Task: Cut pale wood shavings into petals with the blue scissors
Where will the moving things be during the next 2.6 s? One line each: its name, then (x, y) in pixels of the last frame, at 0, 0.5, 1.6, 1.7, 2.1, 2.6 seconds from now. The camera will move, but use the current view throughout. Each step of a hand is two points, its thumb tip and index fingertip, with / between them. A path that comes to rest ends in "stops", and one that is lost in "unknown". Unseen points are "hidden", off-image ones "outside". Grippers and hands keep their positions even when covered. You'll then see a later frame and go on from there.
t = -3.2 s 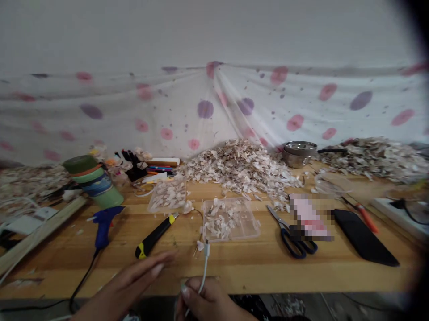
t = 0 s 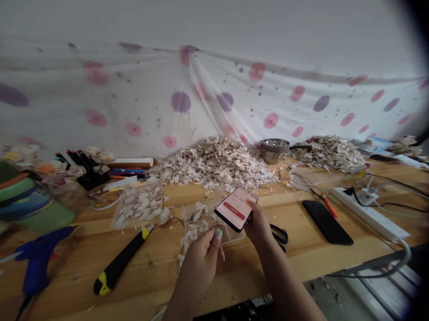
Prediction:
white charging cable: (218, 235) (214, 237) (215, 237) (216, 237) (216, 237) (213, 244)
left hand: (220, 231)/(225, 237) (219, 233)/(218, 252) (219, 234)/(219, 249) (219, 234)/(219, 248) (220, 234)/(219, 251) (219, 238)/(215, 257)

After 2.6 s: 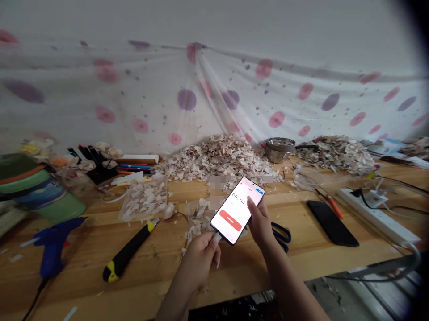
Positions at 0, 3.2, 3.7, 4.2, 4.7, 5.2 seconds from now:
smartphone with lit pink screen: (237, 210) outside (6, 274) stops
white charging cable: (217, 239) outside hidden hidden hidden hidden
left hand: (223, 233)/(218, 252) (23, 269)/outside unknown
right hand: (248, 197)/(248, 190) (238, 232)/(235, 225) (266, 228)/(263, 220) (278, 239)/(273, 225) (286, 230)/(287, 223) (289, 232)/(288, 223)

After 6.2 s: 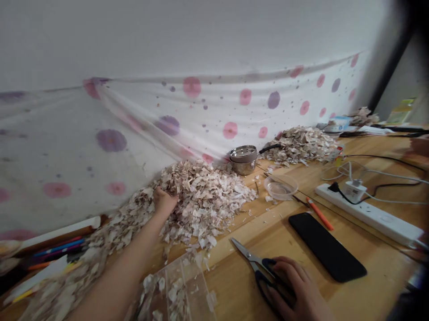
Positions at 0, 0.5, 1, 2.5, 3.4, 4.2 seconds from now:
small pale wood shaving: hidden hidden (182, 211) (145, 313) outside (151, 320)
left hand: (176, 194)/(161, 185) (184, 204)/(187, 204) (181, 215)/(184, 216) (134, 320)/(144, 308) outside/(160, 303) outside/(157, 316)
right hand: (273, 285)/(270, 271) (271, 284)/(271, 271) (272, 284)/(272, 271) (139, 310)/outside outside (152, 320)/outside

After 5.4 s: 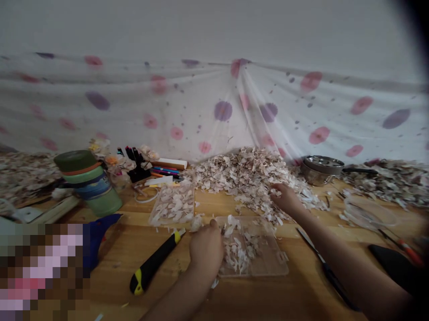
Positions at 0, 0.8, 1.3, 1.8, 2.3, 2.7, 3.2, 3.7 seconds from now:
broad pale wood shaving: hidden hidden hidden (228, 182) (247, 218) (251, 232) (245, 224) (243, 225)
left hand: (216, 231)/(215, 232) (216, 245)/(217, 225) (217, 242)/(219, 228) (220, 231)/(220, 232) (242, 224)/(245, 234) (252, 235)/(247, 239) (242, 230)/(242, 234) (239, 228)/(240, 230)
right hand: (272, 195)/(270, 187) (209, 184)/(208, 185) (208, 182)/(206, 184) (227, 184)/(226, 182) (251, 224)/(249, 217) (254, 238)/(250, 229) (246, 232)/(245, 229) (247, 227)/(241, 226)

